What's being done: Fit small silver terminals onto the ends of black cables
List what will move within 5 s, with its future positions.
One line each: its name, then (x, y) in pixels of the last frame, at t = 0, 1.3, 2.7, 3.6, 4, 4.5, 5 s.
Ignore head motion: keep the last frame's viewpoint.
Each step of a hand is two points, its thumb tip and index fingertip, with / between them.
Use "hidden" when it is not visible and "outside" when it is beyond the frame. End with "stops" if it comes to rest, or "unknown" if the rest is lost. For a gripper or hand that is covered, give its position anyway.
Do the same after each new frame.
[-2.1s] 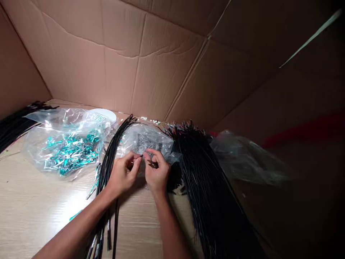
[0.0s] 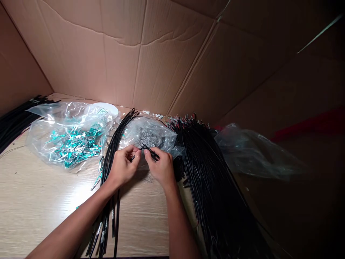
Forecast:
thin black cable: (119, 201) (116, 208) (126, 201) (123, 198) (121, 199) (116, 199) (112, 201)
left hand: (142, 152)/(141, 156) (141, 155)/(142, 158) (142, 147)/(141, 151) (144, 146)/(145, 154) (148, 153)/(145, 164) (143, 152)/(140, 164) (140, 155)/(142, 160)
right hand: (146, 150)/(147, 157) (147, 152)/(150, 164) (149, 147)/(149, 157) (147, 150)/(148, 151) (148, 153)/(150, 162) (149, 151)/(151, 156) (147, 150)/(149, 158)

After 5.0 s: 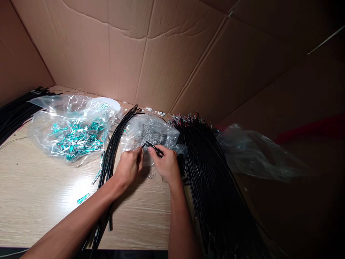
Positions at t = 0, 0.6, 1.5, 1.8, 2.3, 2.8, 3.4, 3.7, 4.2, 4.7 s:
thin black cable: (114, 196) (115, 197) (126, 192) (124, 192) (122, 191) (123, 190) (118, 195) (118, 195) (119, 194) (121, 194)
left hand: (142, 152)/(144, 157) (143, 149)/(144, 156) (147, 143)/(150, 151) (145, 143)/(148, 151) (149, 146)/(148, 155) (149, 144)/(148, 155) (147, 151)/(146, 160) (148, 152)/(146, 160) (148, 146)/(147, 155) (149, 144)/(148, 155)

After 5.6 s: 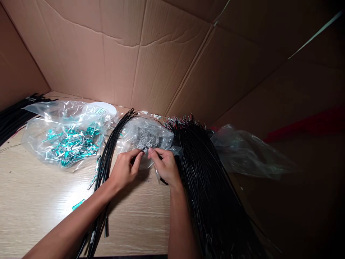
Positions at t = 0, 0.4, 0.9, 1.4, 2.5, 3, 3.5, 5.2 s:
small black snips: (158, 155) (158, 155) (159, 155) (157, 155) (160, 149) (159, 149) (158, 149) (76, 145)
thin black cable: (111, 197) (111, 197) (112, 198) (111, 193) (112, 197) (110, 196) (110, 197) (106, 203)
left hand: (144, 154)/(142, 163) (143, 155)/(144, 153) (144, 156)/(145, 160) (143, 149)/(139, 158) (146, 153)/(144, 165) (144, 155)/(144, 162) (142, 157)/(143, 158) (147, 156)/(140, 163)
right hand: (149, 149)/(148, 159) (149, 149)/(148, 160) (150, 150)/(149, 160) (157, 147)/(152, 156) (149, 146)/(147, 149) (148, 146)/(146, 148) (148, 146)/(145, 149) (86, 149)/(83, 142)

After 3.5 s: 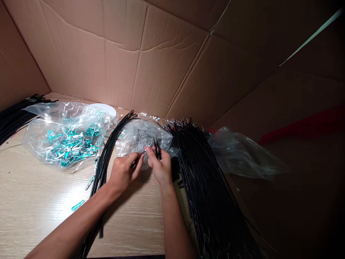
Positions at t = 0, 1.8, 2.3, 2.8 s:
small black snips: (157, 150) (77, 145) (154, 144) (157, 145)
thin black cable: (110, 197) (106, 203) (110, 196) (109, 197)
left hand: (142, 158)/(143, 159) (146, 157)/(140, 164) (143, 150)/(144, 162) (144, 153)/(144, 161)
right hand: (147, 148)/(145, 151) (87, 150)/(84, 143) (147, 140)/(144, 144) (146, 143)/(148, 150)

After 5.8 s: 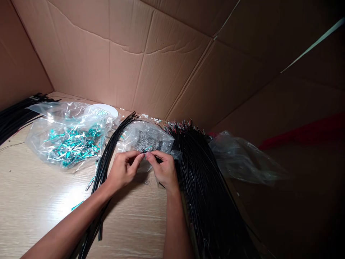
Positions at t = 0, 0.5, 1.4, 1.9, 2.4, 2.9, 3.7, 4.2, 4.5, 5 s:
small black snips: (157, 159) (159, 161) (158, 152) (159, 152) (163, 150) (164, 150) (133, 147) (148, 142) (158, 161) (160, 152)
thin black cable: (112, 197) (112, 195) (114, 196) (112, 197) (115, 197) (115, 197) (110, 202) (108, 206) (111, 204) (110, 199)
left hand: (145, 156)/(143, 163) (144, 158)/(139, 167) (146, 153)/(142, 165) (146, 155)/(141, 168) (147, 156)/(142, 168) (146, 156)/(141, 168) (145, 155)/(143, 160) (142, 153)/(143, 161) (142, 152)/(138, 164) (147, 158)/(142, 171)
right hand: (147, 153)/(144, 158) (149, 158)/(147, 165) (153, 147)/(150, 155) (149, 151)/(148, 153) (151, 150)/(152, 151) (152, 150)/(152, 152) (125, 148)/(128, 152) (138, 141)/(134, 141) (143, 157)/(146, 155) (150, 147)/(149, 149)

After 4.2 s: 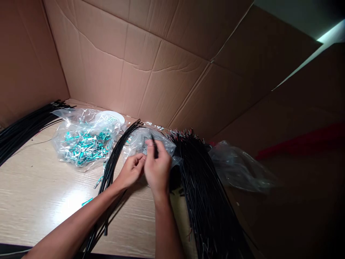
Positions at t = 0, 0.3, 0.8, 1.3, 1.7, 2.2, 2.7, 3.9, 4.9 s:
small black snips: (154, 147) (161, 164) (164, 156) (240, 151) (201, 236) (223, 246) (193, 223) (215, 198) (157, 161)
thin black cable: (116, 202) (119, 201) (119, 196) (161, 192) (155, 162) (140, 159) (130, 226) (147, 181) (120, 193)
left hand: (148, 156)/(148, 165) (148, 155)/(144, 167) (153, 161)/(147, 173) (161, 198)/(156, 207) (163, 144)/(161, 150) (163, 161)/(159, 160) (141, 253)/(127, 231) (151, 183)/(149, 188) (149, 158)/(148, 164)
right hand: (145, 145)/(142, 145) (148, 160)/(151, 159) (155, 151)/(153, 154) (228, 140)/(217, 144) (186, 225)/(176, 218) (206, 235)/(200, 223) (181, 213)/(173, 214) (213, 186)/(198, 180) (151, 156)/(149, 157)

